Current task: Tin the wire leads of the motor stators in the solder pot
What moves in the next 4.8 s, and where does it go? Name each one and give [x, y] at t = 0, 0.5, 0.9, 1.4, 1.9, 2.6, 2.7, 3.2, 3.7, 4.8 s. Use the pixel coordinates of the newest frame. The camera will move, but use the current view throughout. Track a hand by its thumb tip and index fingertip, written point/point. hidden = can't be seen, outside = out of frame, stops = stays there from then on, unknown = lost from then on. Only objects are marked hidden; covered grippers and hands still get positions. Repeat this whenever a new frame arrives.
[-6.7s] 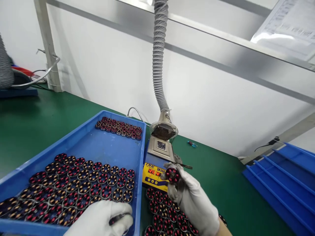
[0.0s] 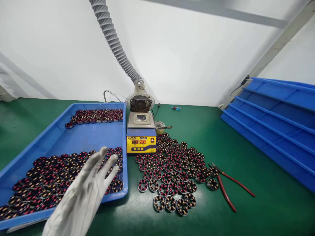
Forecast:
round motor stator with red and copper windings: [159, 203] [143, 186] [141, 171] [137, 126] [135, 132] [132, 132] [124, 126] [126, 143] [125, 128] [116, 125]
left hand: [96, 181]/[117, 171] [114, 186]/[119, 183] [113, 176]/[118, 172] [125, 144]/[135, 114] [141, 139]/[143, 129] [130, 137]/[136, 135] [118, 132]/[132, 131] [136, 150]/[138, 142] [121, 138]/[132, 134] [121, 132]/[125, 131]

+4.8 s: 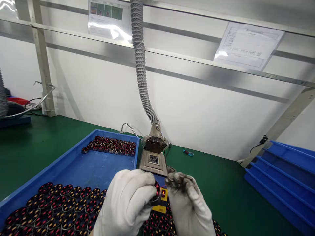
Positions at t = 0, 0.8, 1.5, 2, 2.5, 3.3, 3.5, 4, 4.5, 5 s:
round motor stator with red and copper windings: [155, 192] [153, 184] [145, 191] [145, 188] [151, 186] [152, 191] [152, 191] [155, 195] [148, 186] [151, 191]
left hand: [152, 195]/[153, 192] [147, 186]/[157, 184] [147, 185]/[151, 187] [140, 181]/[145, 185] [133, 170]/[138, 173] [139, 191]/[147, 180] [139, 193]/[149, 190] [141, 194]/[151, 194] [153, 184]/[158, 173] [146, 183]/[147, 174]
right hand: [189, 183]/[188, 176] [151, 186]/[151, 172] [152, 190]/[147, 175] [149, 186]/[147, 174] [159, 186]/[149, 174] [163, 189]/[151, 177] [160, 192]/[153, 176] [163, 191]/[157, 178] [141, 192]/[149, 191] [152, 190]/[156, 193]

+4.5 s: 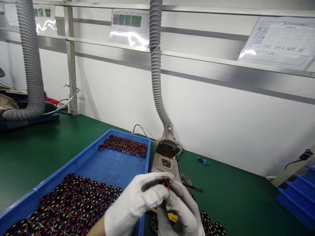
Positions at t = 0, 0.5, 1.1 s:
round motor stator with red and copper windings: [167, 192] [170, 197] [160, 198]
left hand: [172, 191]/[177, 180] [164, 189]/[166, 179] [158, 174]/[157, 164]
right hand: [158, 197]/[169, 198] [169, 197]/[176, 201] [157, 202]/[165, 199]

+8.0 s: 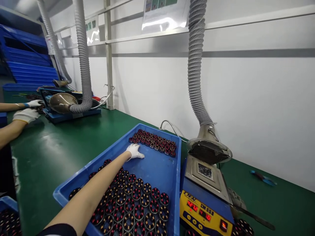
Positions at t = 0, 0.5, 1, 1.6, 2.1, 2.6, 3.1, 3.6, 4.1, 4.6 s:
left hand: [142, 152]/[141, 147] [189, 215]/[210, 230] outside outside outside outside [219, 220]/outside outside outside outside

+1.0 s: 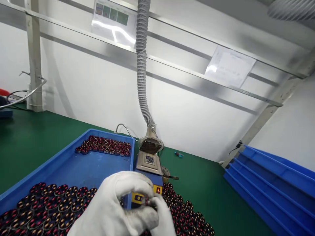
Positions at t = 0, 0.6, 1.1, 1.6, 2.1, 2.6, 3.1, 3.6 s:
round motor stator with red and copper windings: [150, 205] [158, 188] [163, 196] [159, 185] [156, 182] [157, 185] [155, 186] [157, 189]
left hand: [148, 203]/[151, 196] [152, 191]/[164, 182] [159, 195]/[169, 189] [150, 186]/[160, 178] [146, 178]/[155, 183] [160, 185]/[162, 183] [148, 187]/[155, 181] [150, 189]/[155, 187]
right hand: [142, 197]/[145, 202] [167, 189]/[162, 183] [171, 191]/[166, 192] [165, 184]/[160, 171] [161, 184]/[155, 171] [161, 183]/[152, 175] [160, 183]/[151, 173] [165, 188]/[152, 174]

